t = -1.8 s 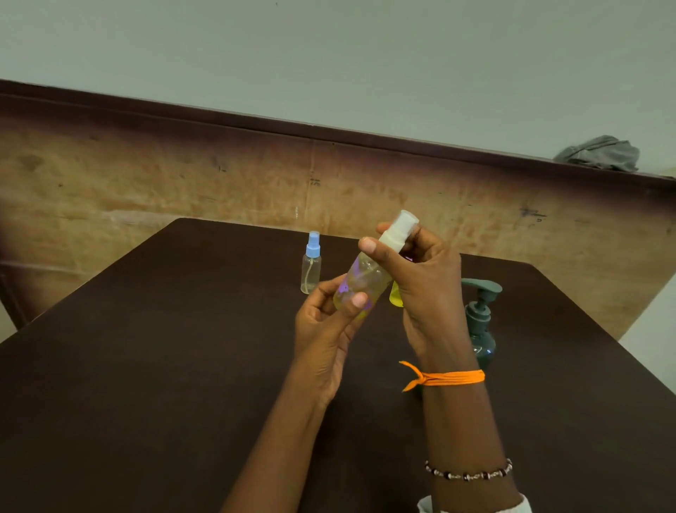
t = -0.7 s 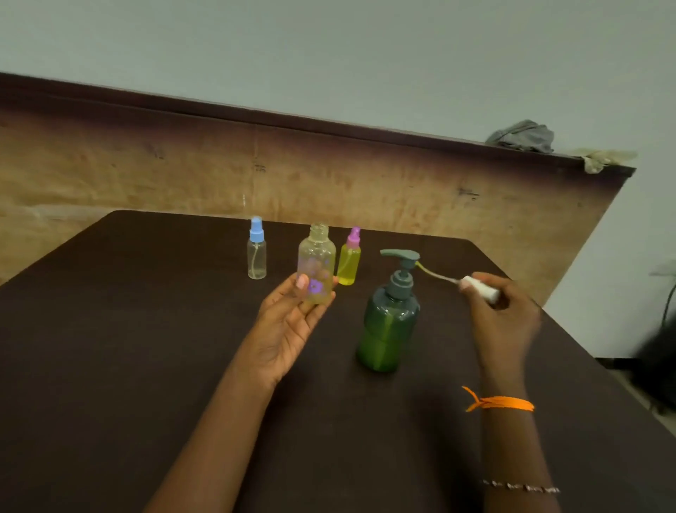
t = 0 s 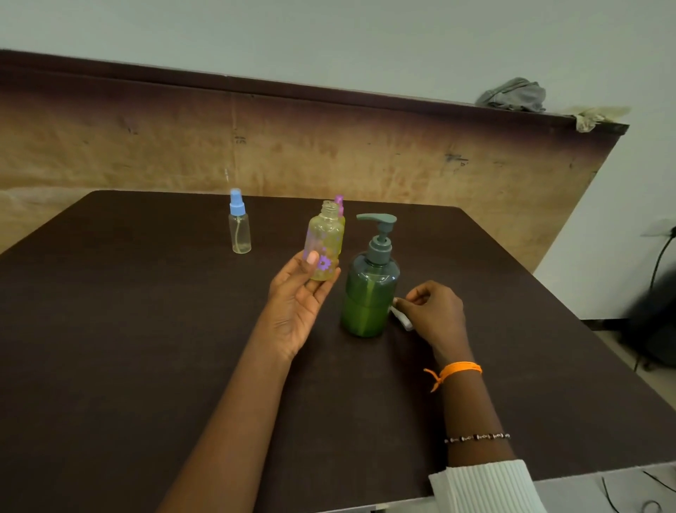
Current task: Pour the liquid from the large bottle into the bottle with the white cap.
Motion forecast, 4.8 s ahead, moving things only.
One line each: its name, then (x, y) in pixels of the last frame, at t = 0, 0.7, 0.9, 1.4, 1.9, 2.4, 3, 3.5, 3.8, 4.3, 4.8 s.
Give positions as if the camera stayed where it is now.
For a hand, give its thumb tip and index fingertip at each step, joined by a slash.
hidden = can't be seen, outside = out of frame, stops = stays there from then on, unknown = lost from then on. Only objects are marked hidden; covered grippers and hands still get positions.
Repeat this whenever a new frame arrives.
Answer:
small clear bottle with purple flower print: (324, 242) (324, 238) (329, 242) (334, 245) (336, 245) (335, 244) (338, 245) stops
right hand: (394, 295)/(405, 301) (393, 235)/(376, 209) (400, 233)/(386, 209) (398, 236)/(380, 211) (396, 230)/(379, 212) (391, 250)/(383, 217) (390, 243)/(378, 216) (398, 222)/(382, 214) (398, 237)/(383, 220) (389, 237)/(379, 219) (380, 233)/(376, 218)

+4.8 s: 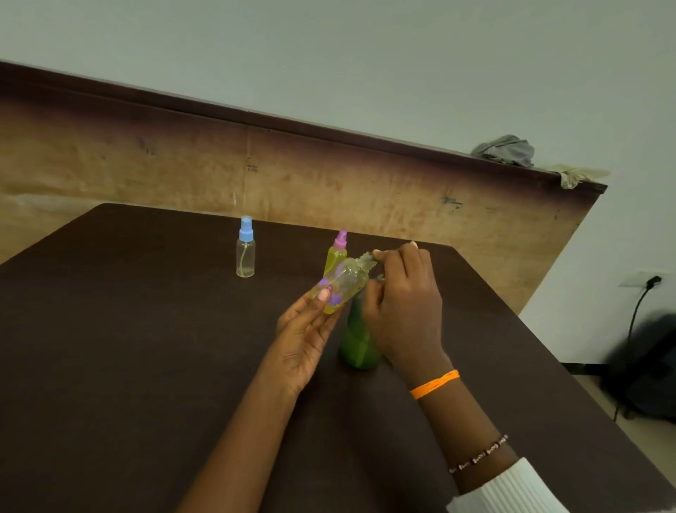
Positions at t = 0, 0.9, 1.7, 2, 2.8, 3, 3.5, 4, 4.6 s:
left hand: (327, 290)/(336, 277) (325, 292)/(334, 277) (321, 287)/(331, 276) (319, 284)/(327, 277) (319, 283)/(329, 279) (317, 284)/(327, 280) (323, 291)/(324, 276) stops
right hand: (384, 273)/(380, 258) (397, 266)/(382, 256) (398, 276)/(383, 259) (408, 266)/(384, 257) (401, 273)/(384, 255) (405, 274)/(384, 260) (398, 278)/(385, 260) (403, 277)/(384, 262) (399, 263)/(383, 258)

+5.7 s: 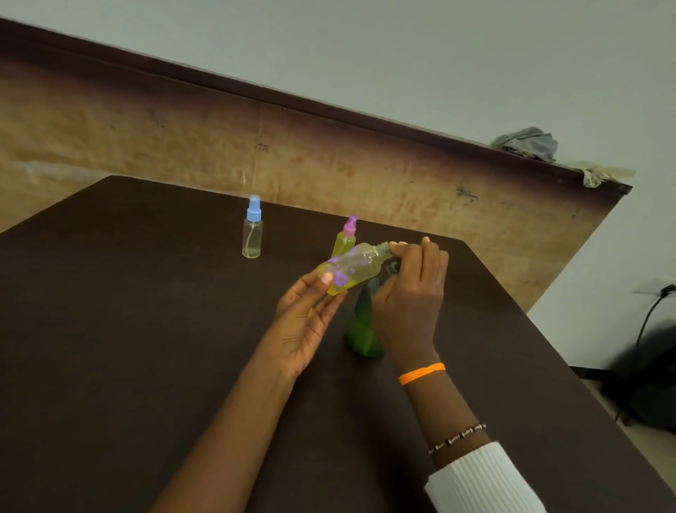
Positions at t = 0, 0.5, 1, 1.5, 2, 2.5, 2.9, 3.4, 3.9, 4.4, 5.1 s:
right hand: (409, 262)/(395, 252) (410, 254)/(395, 255) (410, 264)/(395, 249) (401, 271)/(396, 248) (396, 268)/(393, 251) (397, 269)/(394, 249) (395, 275)/(393, 251) (408, 267)/(397, 249) (415, 265)/(399, 249) (407, 263)/(392, 251) (409, 254)/(395, 243)

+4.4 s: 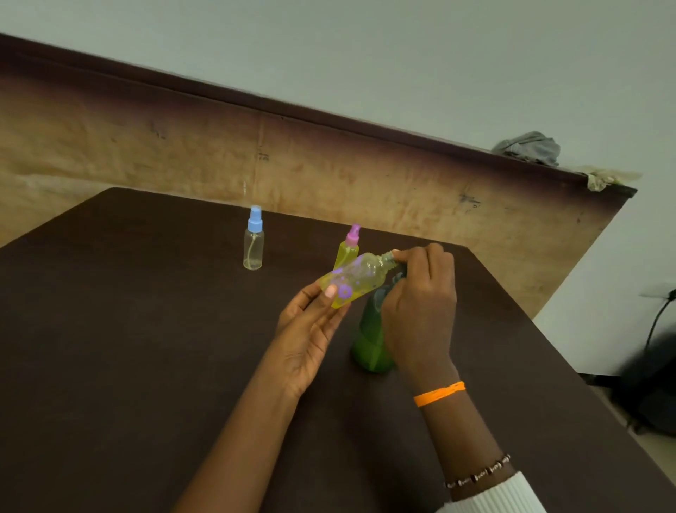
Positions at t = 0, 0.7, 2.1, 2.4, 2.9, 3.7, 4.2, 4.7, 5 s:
right hand: (413, 275)/(397, 263) (416, 265)/(400, 254) (415, 269)/(402, 256) (411, 283)/(402, 258) (411, 280)/(400, 258) (415, 283)/(401, 259) (413, 283)/(401, 263) (414, 268)/(401, 265) (419, 262)/(405, 257)

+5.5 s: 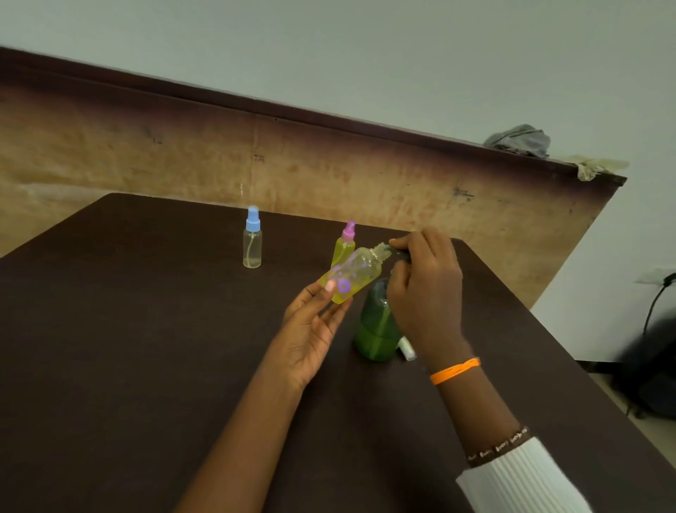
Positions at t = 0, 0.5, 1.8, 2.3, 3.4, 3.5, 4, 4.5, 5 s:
small clear bottle with purple flower print: (354, 272) (358, 274) (359, 275) (361, 275) stops
right hand: (411, 259)/(396, 248) (416, 262)/(399, 251) (411, 253)/(399, 248) (413, 254)/(399, 249) (421, 263)/(408, 248) (426, 267)/(411, 247) (430, 255)/(410, 256) (422, 268)/(409, 259) (425, 257)/(407, 264)

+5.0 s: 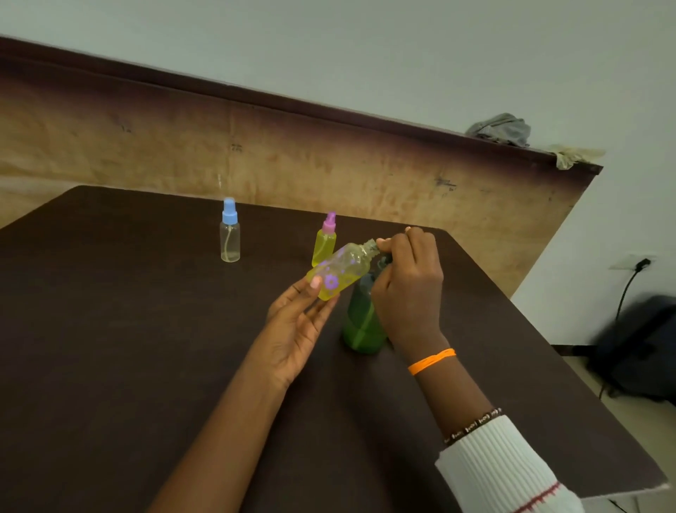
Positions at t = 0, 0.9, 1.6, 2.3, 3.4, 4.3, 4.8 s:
right hand: (402, 248)/(385, 255) (402, 254)/(383, 250) (397, 241)/(383, 241) (399, 254)/(383, 250) (401, 238)/(387, 241) stops

